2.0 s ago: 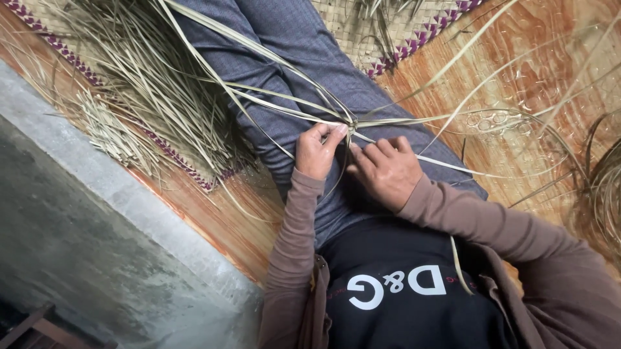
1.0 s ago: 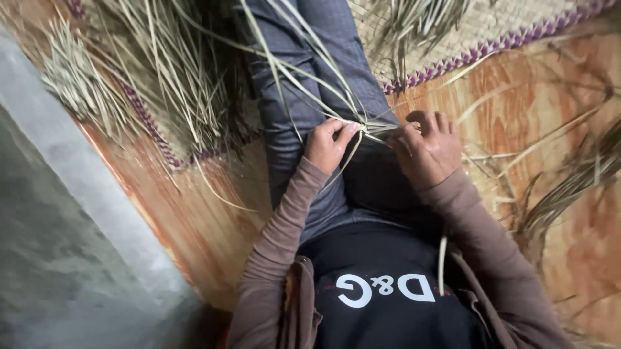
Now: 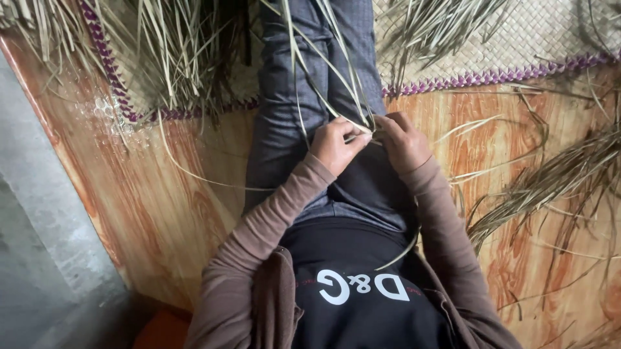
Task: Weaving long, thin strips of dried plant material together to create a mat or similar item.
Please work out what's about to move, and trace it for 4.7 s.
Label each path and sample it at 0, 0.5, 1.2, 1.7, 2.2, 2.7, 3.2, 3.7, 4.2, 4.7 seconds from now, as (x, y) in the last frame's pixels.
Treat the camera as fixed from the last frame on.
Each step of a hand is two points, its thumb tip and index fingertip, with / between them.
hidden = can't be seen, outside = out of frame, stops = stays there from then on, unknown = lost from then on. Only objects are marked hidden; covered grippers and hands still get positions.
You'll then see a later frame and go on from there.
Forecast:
right hand: (382, 133)/(375, 119) (372, 149)/(381, 134) (381, 137)/(382, 141) (390, 139)/(387, 135) (390, 140)/(390, 134) (388, 142)/(389, 137) (360, 137)/(363, 126) (376, 150)/(380, 147) (374, 164)/(380, 161) (376, 151)/(382, 145)

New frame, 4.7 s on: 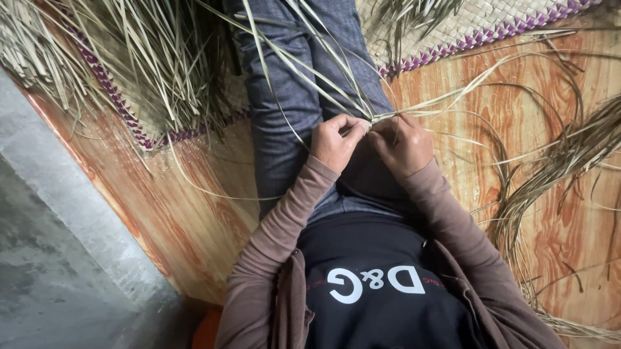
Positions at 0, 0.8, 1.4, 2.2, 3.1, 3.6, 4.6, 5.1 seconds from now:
partly woven bunch of dried strips: (373, 121) (370, 121) (369, 117) (366, 125) (354, 120) (360, 129) stops
left hand: (364, 126)/(364, 126) (360, 121)/(362, 124) (364, 121)/(363, 123) (367, 165)/(361, 162) (371, 127)/(360, 114) (378, 135)/(369, 105) (359, 155)/(361, 157) (356, 133)/(355, 127)
right hand: (372, 137)/(377, 130) (377, 148)/(381, 140) (358, 146)/(373, 100) (367, 126)/(367, 142) (366, 105)/(368, 112) (370, 140)/(378, 144) (364, 148)/(374, 117) (362, 138)/(369, 130)

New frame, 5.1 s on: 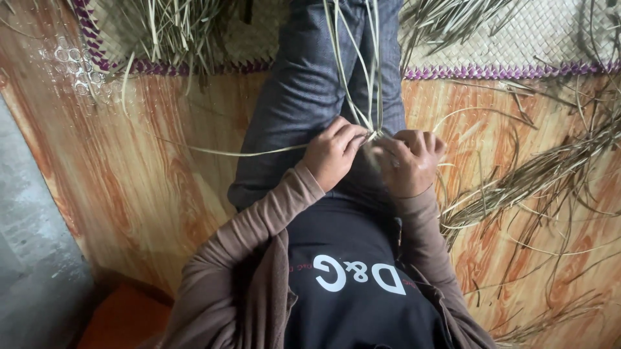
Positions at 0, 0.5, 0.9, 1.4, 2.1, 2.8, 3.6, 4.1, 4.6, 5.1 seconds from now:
partly woven bunch of dried strips: (374, 135) (370, 138) (371, 133) (369, 129) (363, 134) (366, 140) (397, 151) (403, 186) stops
single long dried strip: hidden hidden hidden hidden (296, 87) (271, 95) outside (392, 116) (348, 99) (383, 50)
left hand: (365, 138)/(366, 132) (361, 138)/(361, 137) (368, 135)/(360, 139) (369, 132)/(360, 134) (267, 74)/(275, 74) (308, 92)/(305, 82) unknown
right hand: (370, 145)/(379, 140) (537, 127)/(517, 117) (383, 145)/(384, 133) (368, 149)/(375, 135) (371, 153)/(379, 142) (372, 164)/(374, 142) (393, 158)/(415, 131) (381, 148)/(374, 121) (415, 108)/(403, 113) (363, 159)/(370, 159)

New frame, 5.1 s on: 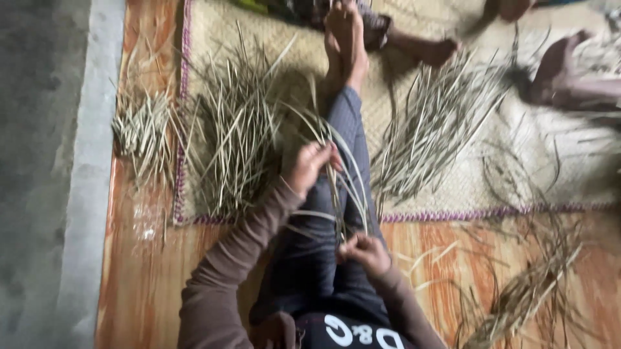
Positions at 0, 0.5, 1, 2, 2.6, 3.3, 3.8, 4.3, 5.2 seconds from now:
partly woven bunch of dried strips: (347, 242) (347, 242) (347, 242) (347, 242) (347, 242) (375, 255) (371, 255) (367, 254) (366, 251)
single long dried strip: (331, 179) (369, 72) outside hidden hidden hidden hidden hidden hidden
left hand: (331, 145)/(337, 154) (372, 48)/(370, 44) outside (368, 28)/(367, 9) (343, 206)/(351, 196) (365, 269)/(359, 258) (361, 273)/(353, 261) (361, 268)/(358, 266) (365, 271)/(358, 268)
right hand: (340, 250)/(345, 251) (380, 216)/(378, 213) (364, 167)/(361, 160) (422, 261)/(418, 255) (423, 283)/(421, 276) (365, 271)/(373, 261) (362, 273)/(370, 268) (391, 261)/(386, 264) (370, 276)/(374, 254)

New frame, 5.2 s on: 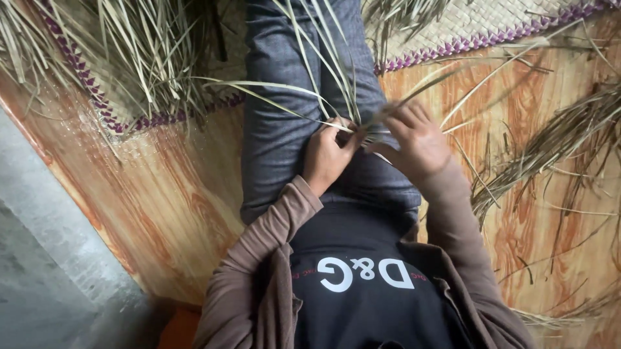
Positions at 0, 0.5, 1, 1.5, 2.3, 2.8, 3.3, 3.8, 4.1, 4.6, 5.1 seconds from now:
left hand: (366, 136)/(357, 133) (363, 128)/(351, 132) (353, 117)/(354, 131) (348, 120)/(348, 139) (317, 343)/(320, 346) (343, 298)/(347, 299) (364, 161)/(366, 153) (361, 130)/(353, 129) (356, 129)/(354, 128) (357, 131)/(357, 124) (358, 132)/(358, 124)
right hand: (369, 148)/(375, 121) (372, 161)/(369, 132) (423, 250)/(423, 212) (354, 155)/(358, 137) (366, 148)/(369, 140) (365, 152)/(370, 136) (368, 147)/(367, 140) (374, 134)/(378, 120) (381, 135)/(382, 123) (361, 144)/(372, 127) (358, 139)/(375, 138)

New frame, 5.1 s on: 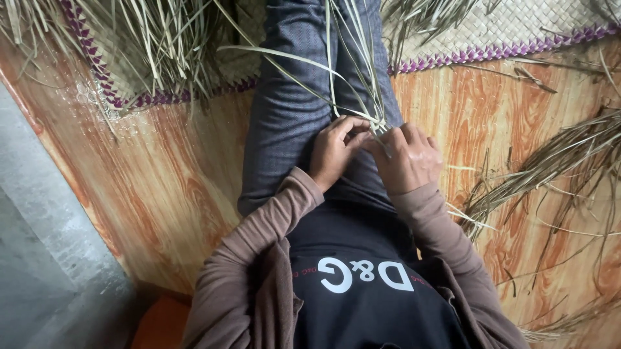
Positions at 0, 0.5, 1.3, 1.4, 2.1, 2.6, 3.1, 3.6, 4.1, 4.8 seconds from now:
left hand: (369, 135)/(369, 127) (369, 133)/(367, 128) (368, 130)/(368, 128) (369, 130)/(369, 127) (373, 133)/(369, 134) (374, 129)/(371, 133) (377, 123)/(370, 134) (370, 133)/(362, 142) (360, 135)/(354, 130) (402, 35)/(403, 28)
right hand: (368, 142)/(386, 143) (254, 312)/(248, 259) (359, 131)/(368, 122) (362, 136)/(373, 129) (466, 172)/(475, 180) (418, 149)/(417, 146) (399, 107)/(397, 100) (370, 144)/(382, 120) (368, 142)/(379, 119) (379, 144)/(379, 117)

